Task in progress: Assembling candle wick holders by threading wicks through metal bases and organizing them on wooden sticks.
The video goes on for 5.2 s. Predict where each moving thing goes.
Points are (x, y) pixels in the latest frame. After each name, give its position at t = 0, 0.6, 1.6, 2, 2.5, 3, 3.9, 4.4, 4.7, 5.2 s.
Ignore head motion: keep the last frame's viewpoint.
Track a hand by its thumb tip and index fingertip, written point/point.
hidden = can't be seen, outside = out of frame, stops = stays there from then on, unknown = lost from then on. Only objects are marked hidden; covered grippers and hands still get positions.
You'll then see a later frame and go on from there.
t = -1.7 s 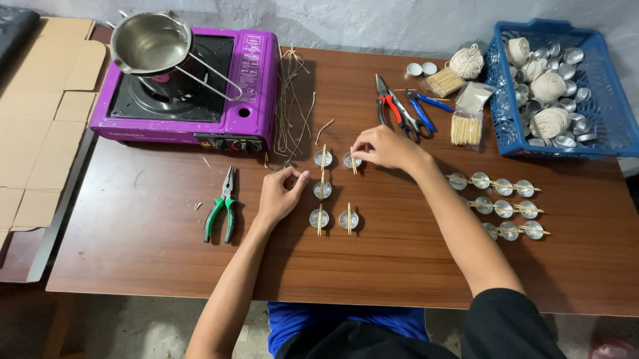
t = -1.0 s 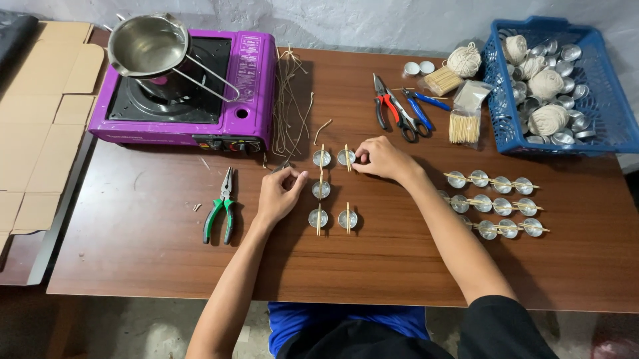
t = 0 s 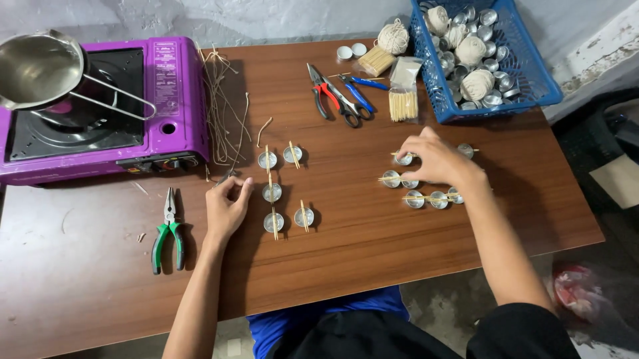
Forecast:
metal tealight cup with wooden wick sticks: (390, 178) (374, 179) (311, 185) (308, 184) (302, 186) stops
left hand: (252, 182)/(251, 190) (253, 182)/(251, 189) (252, 184)/(250, 190) (252, 183)/(250, 189) (252, 183)/(250, 189) (252, 182)/(250, 189) (250, 182)/(248, 188) (251, 182)/(248, 189) (249, 179)/(249, 186) (241, 156)/(244, 165)
right hand: (404, 180)/(401, 161) (379, 192)/(374, 173) (332, 196)/(332, 174) (317, 195)/(315, 180) (310, 194)/(306, 182) (309, 191)/(303, 181) (319, 185)/(310, 182) (317, 226)/(315, 206) (323, 184)/(315, 170) (306, 154)/(292, 138)

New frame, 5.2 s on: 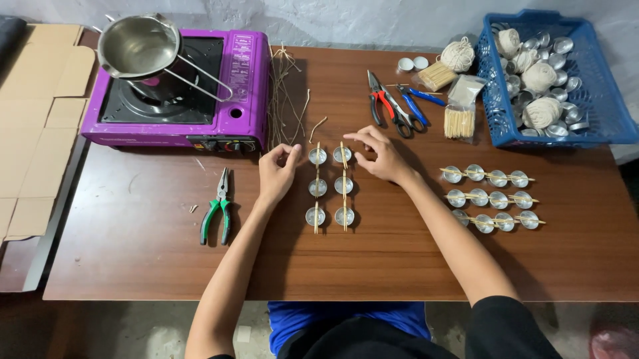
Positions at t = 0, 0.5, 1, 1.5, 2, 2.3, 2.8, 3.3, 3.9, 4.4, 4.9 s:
right hand: (357, 156)/(347, 138) (344, 154)/(342, 147) (340, 157)/(339, 153) (339, 153)/(339, 151) (339, 154)/(339, 151) (339, 153)/(338, 150) (342, 153)/(338, 148) (344, 152)/(343, 150) (343, 152)/(341, 149) (345, 152)/(343, 150) (355, 152)/(346, 141)

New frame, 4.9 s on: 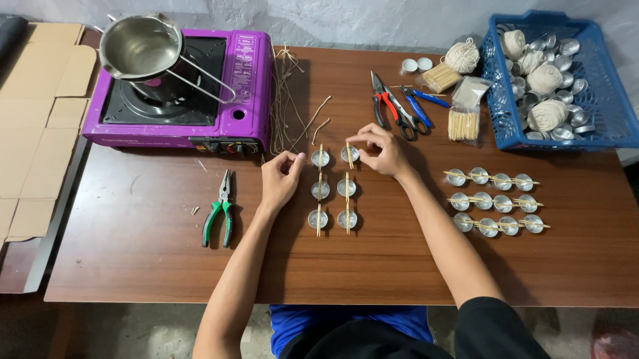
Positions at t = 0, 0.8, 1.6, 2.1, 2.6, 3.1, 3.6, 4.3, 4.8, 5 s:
metal tealight cup with wooden wick sticks: (456, 177) (456, 177) (456, 177) (456, 177) (456, 177) (456, 177) (456, 177) (458, 176) (414, 164) (393, 161)
right hand: (358, 154)/(349, 142) (349, 155)/(349, 151) (349, 155)/(348, 148) (359, 165)/(353, 142) (355, 165)/(351, 144) (354, 167)/(350, 144) (372, 164)/(367, 145) (455, 190)/(459, 168) (415, 178)/(411, 157) (397, 174)/(388, 156)

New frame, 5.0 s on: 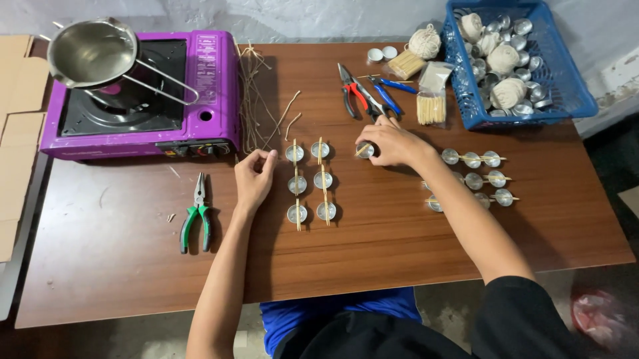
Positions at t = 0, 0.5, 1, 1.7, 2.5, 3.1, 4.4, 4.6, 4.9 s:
metal tealight cup with wooden wick sticks: (365, 151) (350, 149) (347, 147) (346, 148) stops
right hand: (371, 163)/(361, 145) (362, 166)/(360, 128) (353, 157)/(356, 146) (348, 158)/(351, 145) (347, 157)/(348, 144) (343, 145)/(343, 142) stops

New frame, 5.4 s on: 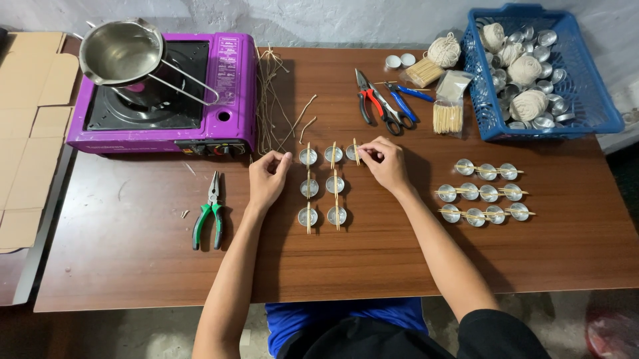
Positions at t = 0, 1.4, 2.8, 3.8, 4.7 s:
metal tealight cup with wooden wick sticks: (446, 192) (449, 193) (367, 187) (367, 182) (361, 183)
right hand: (359, 152)/(359, 150) (462, 204)/(451, 184) (372, 208)/(386, 192) (370, 194)/(384, 168) (364, 195)/(379, 160)

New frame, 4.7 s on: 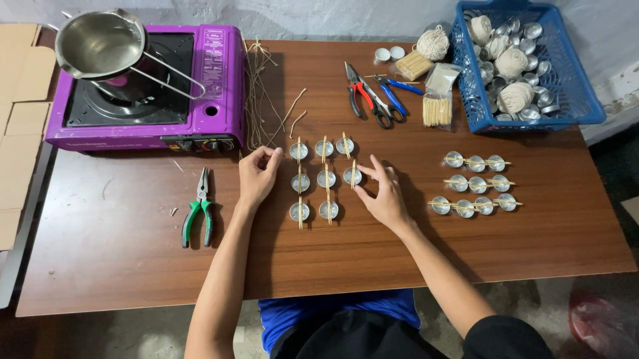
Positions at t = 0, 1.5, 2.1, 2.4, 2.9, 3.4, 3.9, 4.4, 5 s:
right hand: (356, 188)/(370, 153) (352, 178)/(352, 173) (350, 176)/(350, 175) (351, 176)/(351, 175) (354, 176)/(355, 177) (353, 178)/(357, 178) (351, 178)/(355, 178) (370, 181)/(371, 179) (443, 220)/(444, 193)

